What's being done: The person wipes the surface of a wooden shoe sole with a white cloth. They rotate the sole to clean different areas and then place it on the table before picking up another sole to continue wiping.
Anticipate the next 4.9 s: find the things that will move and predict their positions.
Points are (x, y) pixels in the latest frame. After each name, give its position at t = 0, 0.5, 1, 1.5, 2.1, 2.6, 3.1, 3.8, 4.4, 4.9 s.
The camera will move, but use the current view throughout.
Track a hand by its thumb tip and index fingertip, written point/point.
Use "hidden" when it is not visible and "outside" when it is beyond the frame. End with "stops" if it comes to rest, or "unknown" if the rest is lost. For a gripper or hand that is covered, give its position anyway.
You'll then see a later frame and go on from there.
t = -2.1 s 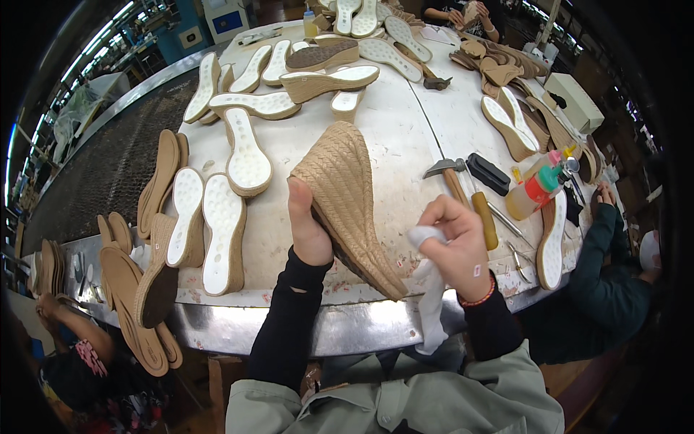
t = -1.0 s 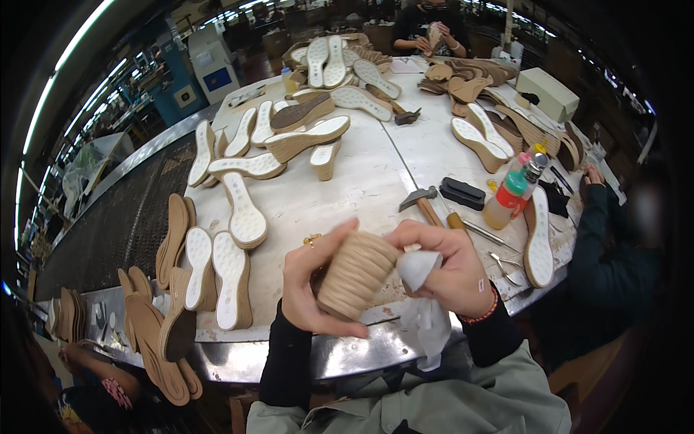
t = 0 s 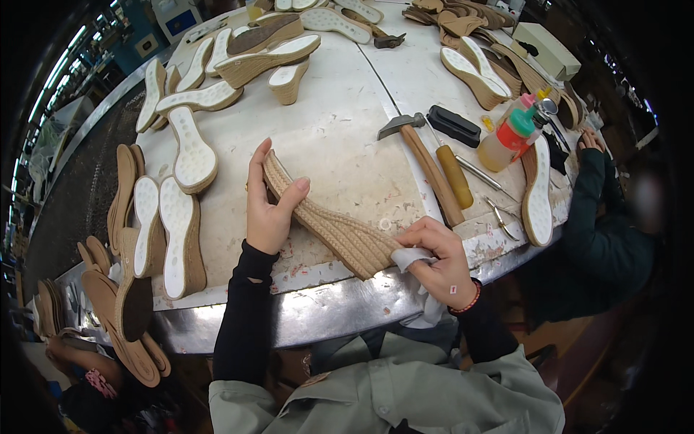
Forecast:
tan wedge sole with white top: (334, 230) (326, 225) (324, 225) (327, 220) (338, 230) (346, 237) (346, 237) (336, 215) stops
white cloth: (421, 284) (386, 229) (328, 208) (374, 219) (416, 243) (420, 248) (422, 251) (354, 211) stops
small red and white sticker: (292, 181) (296, 188) (298, 194) (311, 196) hidden hidden hidden (393, 253) (397, 245) (400, 249)
left hand: (305, 183)/(269, 142) (310, 185)/(280, 145) (264, 168)/(278, 147) (287, 172)/(285, 149) (303, 200)/(295, 194) (317, 196)/(309, 194) (377, 154)/(366, 143) (318, 169)/(297, 144) stops
right hand: (405, 258)/(400, 244) (368, 230)/(372, 222) (322, 211)/(325, 200) (360, 223)/(347, 208) (375, 189)/(368, 183) (376, 187)/(367, 177) (389, 178)/(386, 167) (344, 219)/(346, 204) stops

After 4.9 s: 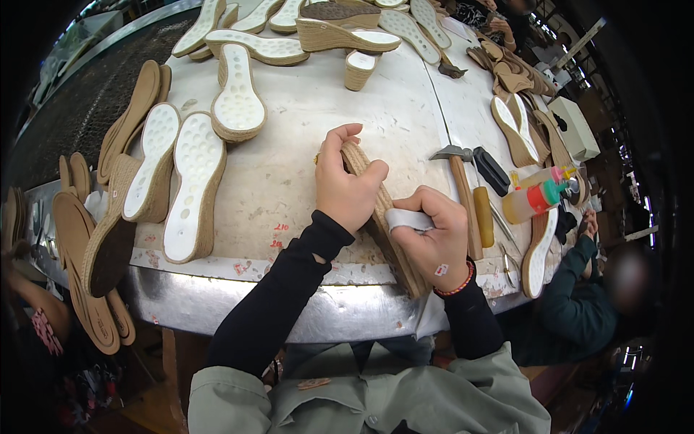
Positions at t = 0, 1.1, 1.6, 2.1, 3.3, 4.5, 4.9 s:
white cloth: (410, 220) (406, 213) (407, 211) (409, 213) (404, 196) (411, 218) (400, 191)
small red and white sticker: (442, 270) (438, 264) (437, 262) (441, 262) (437, 250) (439, 271) (427, 247)
right hand: (399, 224)/(403, 212) (395, 221)/(402, 212) (396, 219)/(406, 212) (398, 222)/(405, 214) (394, 200)/(403, 185) (392, 215)/(409, 210) (388, 195)/(404, 190)

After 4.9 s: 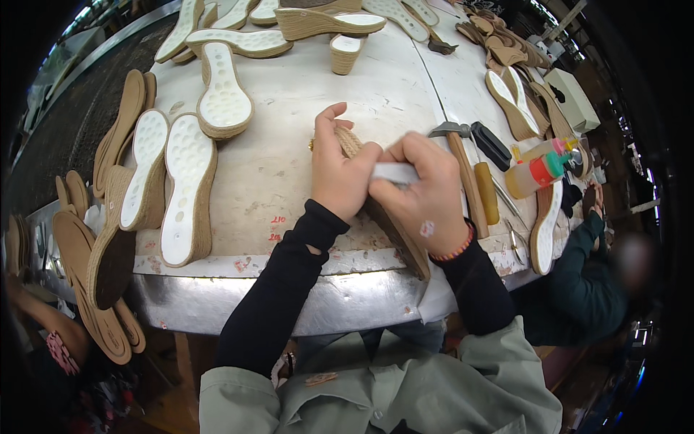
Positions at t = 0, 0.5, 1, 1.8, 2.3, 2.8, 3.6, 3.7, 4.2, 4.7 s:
tan wedge sole with white top: (382, 212) (378, 201) (371, 196) (362, 190) (370, 195) (505, 196) (558, 232) stops
white cloth: (395, 174) (412, 200) (391, 174) (446, 284) (444, 293) (503, 311) (525, 289) (523, 295) (459, 267) (461, 273)
tan wedge sole with white top: (346, 52) (346, 52) (346, 52) (346, 52) (346, 52) (346, 52) (346, 52) (346, 52) (338, 48) (371, 89)
small red and white sticker: (427, 229) (458, 237) (426, 229) (486, 263) (470, 268) hidden hidden hidden hidden hidden
left hand: (368, 143)/(340, 111) (356, 129)/(336, 109) (352, 131)/(331, 107) (306, 124)/(287, 97) (310, 126)/(293, 90) (310, 116)/(305, 90) (339, 140)/(324, 118) (343, 138)/(329, 115) (342, 63)/(326, 42) (336, 93)/(335, 96)
right hand: (383, 178)/(399, 172) (398, 193)/(400, 181) (385, 176)/(394, 172) (444, 241)/(447, 194) (425, 242)/(429, 209) (527, 283)/(551, 257) (559, 265)/(574, 267) (558, 268)/(569, 267) (450, 264)/(458, 258) (448, 267)/(458, 261)

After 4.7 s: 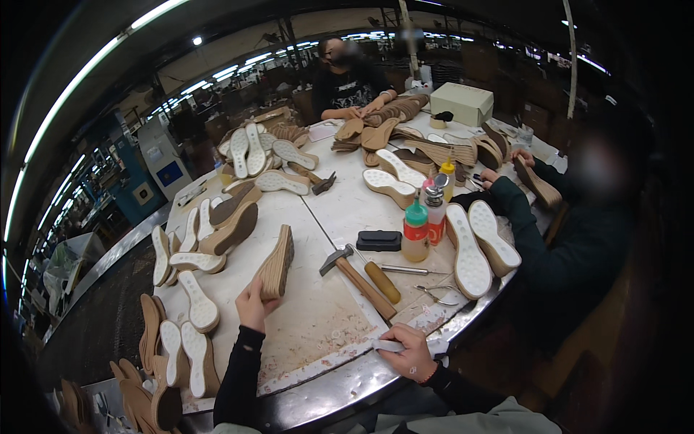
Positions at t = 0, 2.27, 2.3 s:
white cloth: (395, 347) (415, 356) (416, 356)
tan wedge sole with white top: (276, 264) (305, 320) (306, 320)
left hand: (258, 279)/(264, 277) (283, 273)/(272, 259) (283, 273)/(271, 259)
right hand: (380, 349)/(385, 342) (406, 340)/(407, 337) (406, 340)/(407, 337)

